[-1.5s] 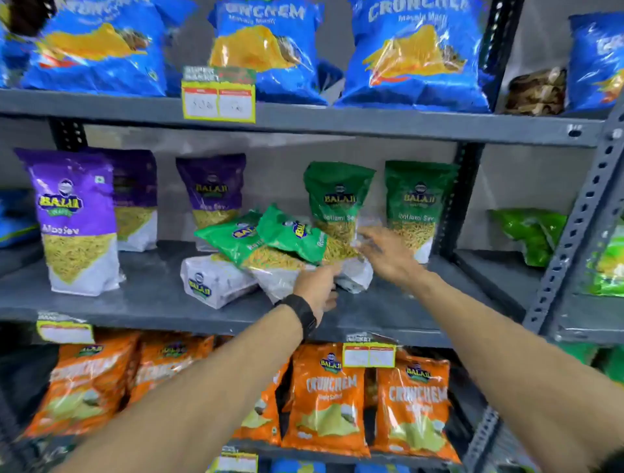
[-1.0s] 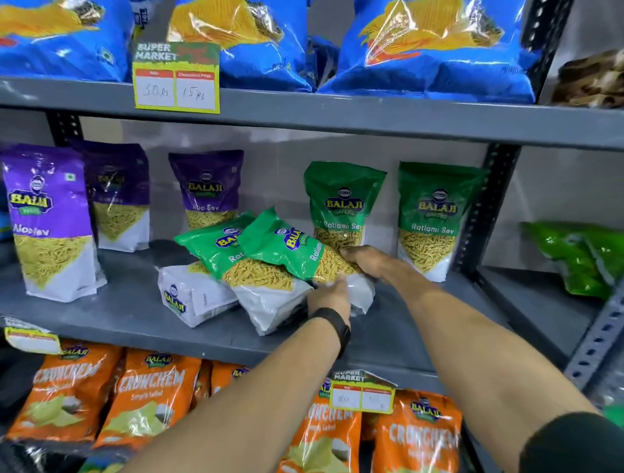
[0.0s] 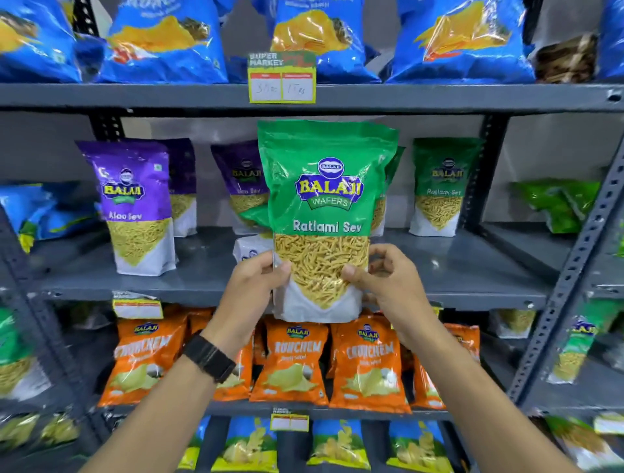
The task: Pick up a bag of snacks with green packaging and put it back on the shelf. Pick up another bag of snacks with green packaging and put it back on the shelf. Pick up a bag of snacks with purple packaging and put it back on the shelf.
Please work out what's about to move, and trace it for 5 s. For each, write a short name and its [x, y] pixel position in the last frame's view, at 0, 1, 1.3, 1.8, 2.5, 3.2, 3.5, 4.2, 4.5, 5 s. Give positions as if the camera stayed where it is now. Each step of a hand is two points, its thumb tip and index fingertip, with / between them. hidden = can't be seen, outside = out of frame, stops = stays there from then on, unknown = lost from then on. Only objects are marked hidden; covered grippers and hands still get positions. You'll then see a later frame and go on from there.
green Balaji Ratlami Sev bag: [324, 219] [456, 202] [454, 212] stops
green Balaji Ratlami Sev bag: [257, 215] [257, 215] [257, 215] [257, 215] [311, 227] [295, 227] [335, 211] [361, 210] stops
purple Balaji Aloo Sev bag: [253, 250] [253, 250] [253, 250] [253, 250] [253, 250] [253, 250] [253, 250] [253, 250] [253, 250] [279, 248]
left hand: [288, 262]/[286, 282] [442, 236]/[437, 237] [445, 245]/[430, 245] [353, 222]/[346, 208] [320, 245]/[320, 252] [279, 289]/[281, 267] [315, 260]/[317, 241] [350, 252]/[343, 230] [280, 220]/[281, 209] [262, 240]/[266, 250]
right hand: [345, 267]/[357, 257] [467, 233]/[474, 221] [465, 241]/[474, 230] [388, 234]/[393, 227] [346, 239]/[349, 248] [332, 287]/[340, 274] [354, 260]/[359, 245] [370, 255]/[386, 238] [347, 258]/[352, 258] [285, 246]/[290, 252]

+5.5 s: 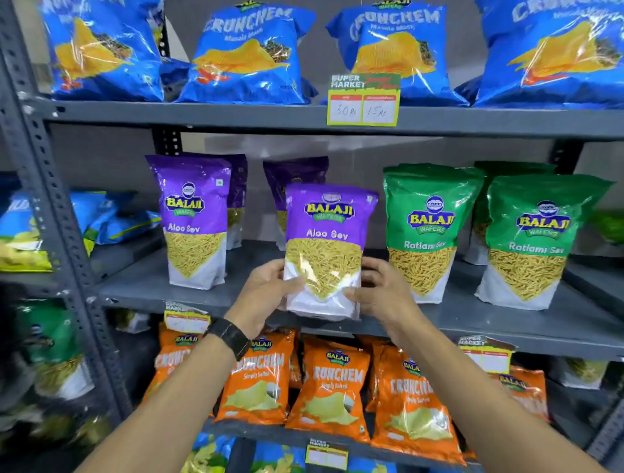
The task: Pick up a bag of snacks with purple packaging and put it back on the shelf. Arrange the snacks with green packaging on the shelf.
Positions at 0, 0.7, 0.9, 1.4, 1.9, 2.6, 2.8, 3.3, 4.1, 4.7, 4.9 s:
purple Balaji Aloo Sev bag: [327, 251] [316, 240] [302, 228] [299, 235] [299, 235] [299, 235] [299, 235] [299, 235] [289, 234] stops
left hand: [304, 280]/[308, 266] [289, 285]/[292, 260] [281, 274]/[287, 250] [265, 279]/[258, 253] [173, 261]/[154, 241] [173, 268]/[163, 247] [158, 264]/[151, 250] [289, 276]/[283, 249] [275, 276]/[270, 257] [423, 278]/[393, 250] [426, 281]/[412, 254]
right hand: [344, 293]/[354, 264] [336, 296]/[347, 259] [319, 277]/[330, 245] [315, 279]/[331, 254] [197, 282]/[231, 246] [202, 281]/[217, 254] [221, 287]/[235, 253] [306, 282]/[323, 258] [306, 283]/[317, 260] [438, 271]/[463, 252] [438, 281]/[448, 268]

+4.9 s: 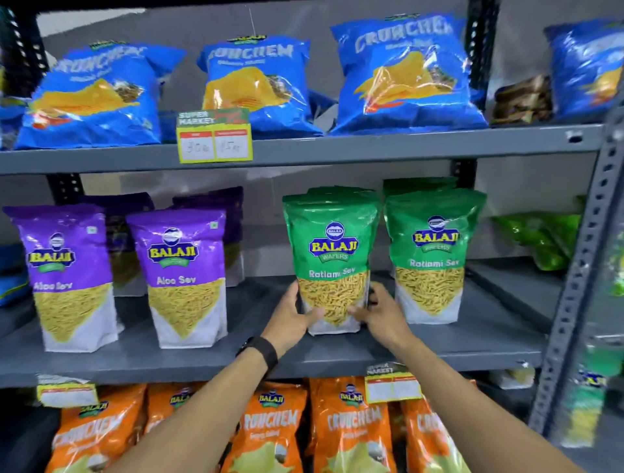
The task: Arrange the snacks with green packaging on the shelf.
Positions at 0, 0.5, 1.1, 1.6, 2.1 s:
green Balaji Ratlami Sev bag: [432, 257] [432, 257] [429, 256] [443, 258] [450, 260]
green Balaji Ratlami Sev bag: [332, 263] [345, 265] stops
left hand: [328, 312]/[317, 283] [338, 317]/[327, 290] [433, 304]/[396, 283] [448, 301]/[419, 287] [453, 305]/[427, 287]
right hand: [347, 307]/[358, 291] [364, 311]/[369, 290] [448, 286]/[470, 266] [465, 292]/[477, 272] [472, 296]/[484, 276]

